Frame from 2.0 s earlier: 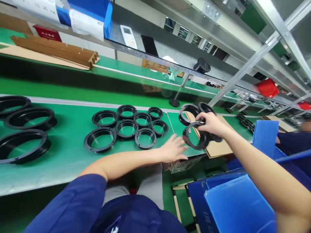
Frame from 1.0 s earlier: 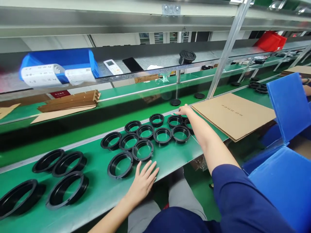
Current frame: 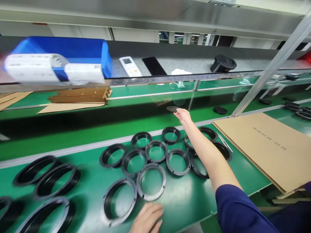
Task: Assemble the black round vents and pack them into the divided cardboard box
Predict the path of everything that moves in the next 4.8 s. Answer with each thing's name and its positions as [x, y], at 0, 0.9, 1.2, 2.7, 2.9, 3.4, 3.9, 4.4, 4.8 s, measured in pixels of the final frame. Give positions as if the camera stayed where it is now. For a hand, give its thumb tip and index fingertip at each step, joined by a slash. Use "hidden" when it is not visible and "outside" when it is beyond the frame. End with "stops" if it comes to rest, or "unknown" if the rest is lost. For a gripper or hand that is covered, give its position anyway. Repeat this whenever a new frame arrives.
black round louvered vent cover: [173, 109] outside outside outside outside outside outside hidden hidden
black flanged plastic ring: [44, 219] [44, 219] [44, 219] [44, 219] [44, 219] [44, 219] outside hidden hidden
left hand: [158, 226]/[166, 214] [133, 214]/[157, 202] [143, 214]/[164, 203] outside outside unknown
right hand: [175, 108]/[175, 110] outside/[165, 225] [177, 228]/[165, 214] outside/[51, 217] outside/[29, 218] outside outside/[65, 221] outside outside

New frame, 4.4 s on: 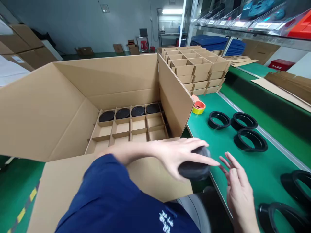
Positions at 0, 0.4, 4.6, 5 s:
black round louvered vent cover: [195, 162] [154, 113] hidden hidden
black flanged plastic ring: [194, 169] [154, 116] hidden hidden
left hand: [189, 181]/[217, 164] [158, 125]/[156, 107] unknown
right hand: [231, 168]/[228, 157] [212, 164]/[209, 160] unknown

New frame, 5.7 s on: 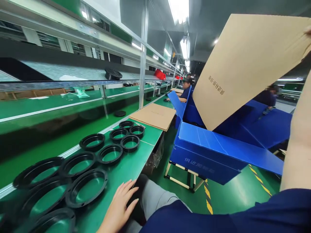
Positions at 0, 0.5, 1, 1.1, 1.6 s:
flat cardboard sheet: hidden hidden hidden [161, 66] [156, 116]
left hand: [137, 198]/[140, 189] [136, 200]/[139, 191] [134, 203]/[138, 192] [135, 204]/[138, 192] [140, 204]/[139, 192]

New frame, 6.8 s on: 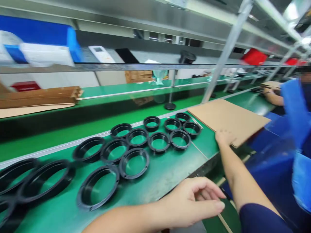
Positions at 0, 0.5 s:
left hand: [230, 213]/[226, 203] [191, 223]/[193, 206]

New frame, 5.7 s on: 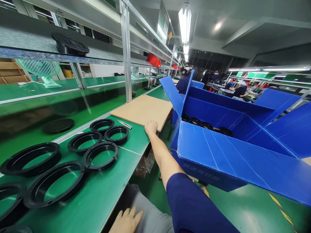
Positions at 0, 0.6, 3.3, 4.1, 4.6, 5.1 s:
black round louvered vent cover: [58, 126] [58, 126] [58, 126] [58, 126] [58, 126] [36, 142]
left hand: outside/[143, 211] outside/[143, 211] outside/[144, 230] outside outside outside
right hand: [147, 123]/[149, 123] [147, 123]/[148, 123] [149, 126]/[148, 124] [52, 126]/[59, 123] [31, 156]/[39, 152] [21, 138]/[30, 139]

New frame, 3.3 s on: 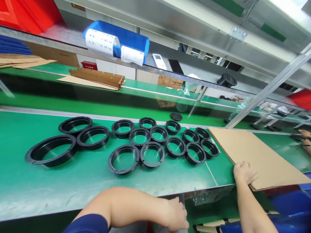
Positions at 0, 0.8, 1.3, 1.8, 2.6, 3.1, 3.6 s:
black round louvered vent cover: [176, 116] [176, 116] [176, 116] [171, 114] [169, 162] [163, 174] [166, 175]
left hand: [176, 231]/[181, 228] [167, 193]/[173, 193] [168, 190]/[174, 190] [170, 184]/[173, 189] [166, 156]/[168, 147] [162, 163]/[167, 158] [162, 161]/[171, 159]
right hand: [241, 162]/[241, 159] [185, 112]/[186, 112] [173, 120]/[173, 120] [174, 111]/[175, 113] [179, 175]/[174, 173] [185, 181]/[182, 170] [192, 173]/[178, 168]

